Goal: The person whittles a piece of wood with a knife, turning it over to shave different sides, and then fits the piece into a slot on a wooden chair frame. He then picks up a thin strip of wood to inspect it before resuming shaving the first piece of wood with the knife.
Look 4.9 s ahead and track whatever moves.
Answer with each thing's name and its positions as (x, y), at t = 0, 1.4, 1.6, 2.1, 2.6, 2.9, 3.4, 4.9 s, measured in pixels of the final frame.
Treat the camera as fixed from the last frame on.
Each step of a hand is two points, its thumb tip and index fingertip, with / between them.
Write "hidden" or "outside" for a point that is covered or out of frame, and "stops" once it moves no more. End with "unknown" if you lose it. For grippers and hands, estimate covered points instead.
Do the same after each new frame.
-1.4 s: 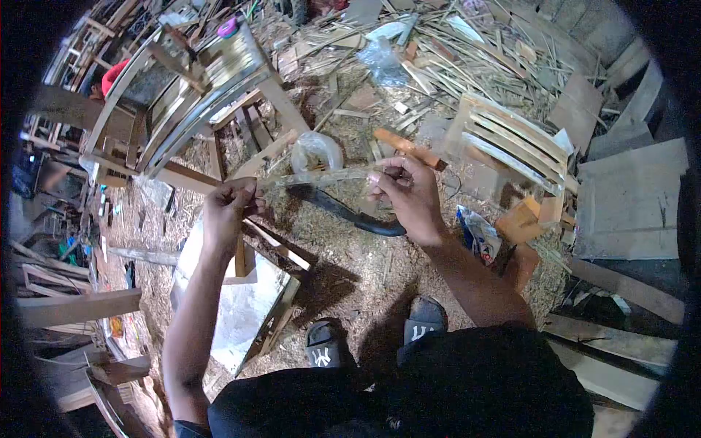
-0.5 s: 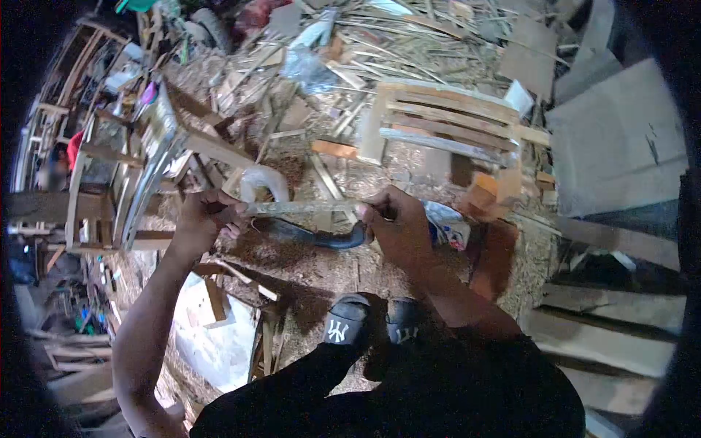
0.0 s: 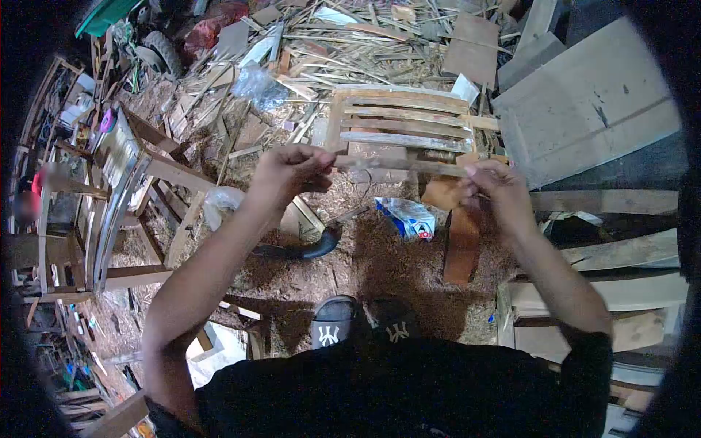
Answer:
thin flat wooden strip: (399, 164) (410, 155) stops
left hand: (325, 153)/(328, 158) (345, 151)/(340, 144) (341, 156)/(341, 145) (339, 158)/(340, 146) (337, 162)/(340, 148) (338, 171)/(346, 157) (336, 172)/(348, 151) (338, 167)/(348, 149)

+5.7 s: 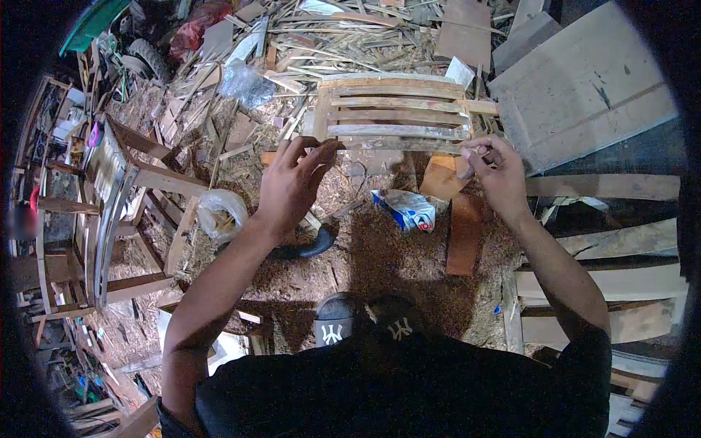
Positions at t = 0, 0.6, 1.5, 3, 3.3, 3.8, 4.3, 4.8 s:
thin flat wooden strip: (399, 145) (399, 144) (401, 144) (382, 195) (367, 215) (329, 204) (290, 213) (287, 213)
left hand: (324, 166)/(335, 142) (325, 164)/(336, 139) (328, 162)/(339, 140) (305, 190)/(306, 180) (300, 217)/(299, 207) (270, 205)/(269, 199) (246, 210)/(246, 201) (245, 188)/(247, 183)
right hand: (466, 151)/(469, 144) (466, 151)/(471, 145) (464, 151)/(468, 147) (462, 204)/(463, 200) (439, 226)/(440, 218) (391, 205)/(388, 197) (343, 213)/(341, 206) (325, 236)/(330, 234)

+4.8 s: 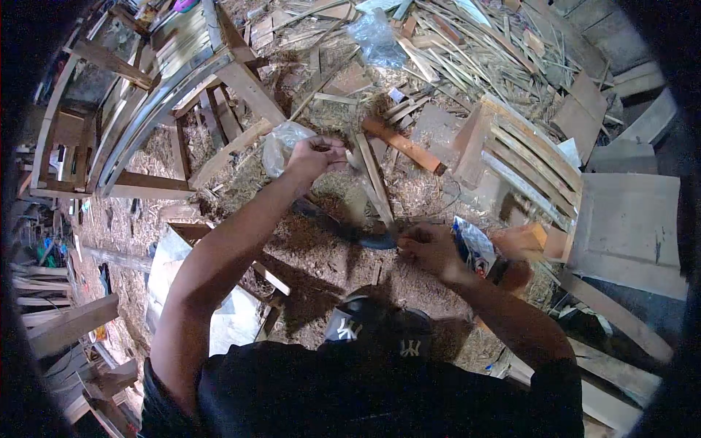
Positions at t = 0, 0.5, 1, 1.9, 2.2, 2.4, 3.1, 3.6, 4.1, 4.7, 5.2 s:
thin flat wooden strip: (373, 197) (375, 185) (367, 179) (363, 178) (367, 183) (381, 190) (384, 190) (404, 198) (412, 202) (421, 206) hidden
pale wooden slat: (372, 172) (372, 172) (372, 172) (370, 168) (388, 167) (397, 161) (410, 178) (406, 191) (412, 195) (424, 196) (414, 197)
narrow wooden stick: hidden hidden hidden hidden (396, 166) (381, 163) (398, 197) (411, 223) stops
left hand: (340, 146)/(342, 141) (346, 141)/(348, 131) (357, 140)/(350, 134) (356, 160)/(350, 151) (362, 157)/(365, 148) (363, 144)/(366, 143) (344, 154)/(350, 159) (356, 154)/(375, 167) (351, 151)/(382, 165) (363, 153)/(381, 166) (347, 151)/(365, 168)
right hand: (401, 240)/(403, 238) (394, 222)/(397, 217) (391, 208)/(396, 199) (375, 202)/(385, 192) (384, 201)/(392, 193) (399, 201)/(406, 192) (436, 210)/(435, 192) (444, 218)/(443, 201) (453, 217)/(453, 200) (486, 199)/(481, 187) (476, 211)/(466, 208)

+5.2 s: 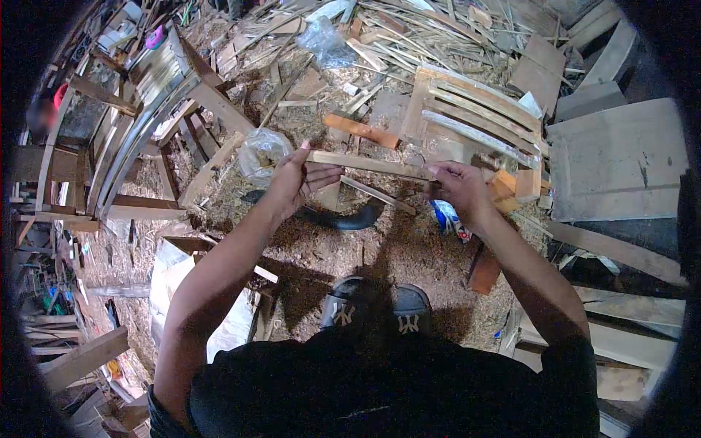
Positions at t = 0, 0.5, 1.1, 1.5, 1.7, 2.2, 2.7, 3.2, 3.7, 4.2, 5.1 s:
pale wooden slat: (369, 164) (369, 167) (371, 170) (371, 171) (371, 173) (372, 175) (374, 171) (375, 168) (376, 171) (376, 172) (354, 185)
left hand: (304, 139)/(325, 152) (308, 141)/(329, 155) (309, 144)/(330, 158) (312, 145)/(331, 160) (314, 148)/(330, 162) (315, 150)/(332, 162) (318, 147)/(334, 163) (319, 148)/(324, 159) (318, 149)/(326, 165) (319, 150)/(324, 166) (309, 174)/(300, 178)
right hand: (432, 166)/(424, 167) (432, 167)/(425, 172) (431, 172)/(421, 176) (429, 175)/(418, 178) (429, 177)/(418, 179) (433, 176)/(420, 178) (432, 173)/(422, 176) (436, 173)/(424, 171) (438, 171)/(427, 174) (435, 172)/(425, 176) (403, 186)/(408, 187)

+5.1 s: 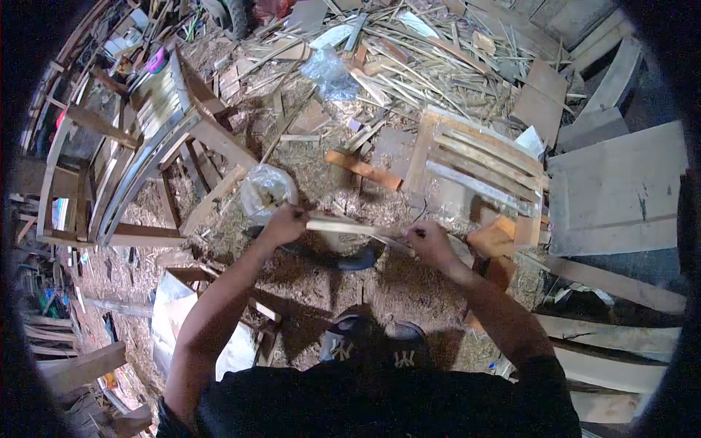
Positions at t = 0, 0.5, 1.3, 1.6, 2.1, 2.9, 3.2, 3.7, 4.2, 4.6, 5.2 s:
long tapered wooden strip: hidden hidden hidden hidden hidden (380, 90) (333, 147) (351, 218) (364, 214) stops
left hand: (311, 214)/(302, 216) (319, 193)/(316, 191) (345, 116)/(346, 115) (400, 71)/(399, 71) (412, 79)/(411, 77) (339, 76)/(333, 75) (291, 128)/(286, 131) (291, 191)/(294, 197) (308, 201)/(311, 193) (309, 195)/(312, 192) (308, 193)/(310, 197)
right hand: (404, 230)/(409, 230) (420, 205)/(426, 204) (414, 235)/(417, 234) (415, 229)/(418, 226) (414, 234)/(417, 229) (408, 257)/(413, 243) (410, 267)/(414, 250) (425, 222)/(407, 236) (429, 230)/(423, 217) (430, 226)/(423, 220) (434, 224)/(423, 236)

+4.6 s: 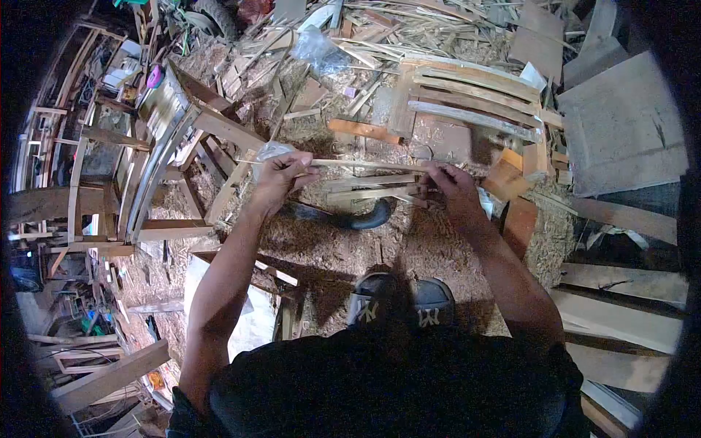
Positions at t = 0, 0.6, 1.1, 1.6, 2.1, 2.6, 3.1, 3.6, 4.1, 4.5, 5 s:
long tapered wooden strip: (361, 164) (363, 167) (362, 165) (366, 172) (370, 175) (371, 174) (370, 164) (368, 166) (368, 168) (365, 172) (358, 184)
left hand: (306, 157)/(310, 155) (305, 155)/(309, 159) (304, 160)/(308, 153) (316, 169)/(320, 162) (328, 178)/(328, 174) (324, 169)/(319, 176) (314, 159)/(317, 155) (312, 159)/(314, 158) (306, 160)/(312, 159) (309, 164)/(313, 163) (310, 187)/(312, 175)
right hand: (430, 168)/(424, 164) (433, 165)/(425, 179) (430, 172)/(421, 162) (431, 171)/(424, 161) (431, 171)/(422, 159) (437, 164)/(430, 163) (439, 164)/(433, 157) (438, 164)/(432, 160) (438, 164)/(431, 164) (434, 168)/(429, 166) (418, 181)/(418, 173)

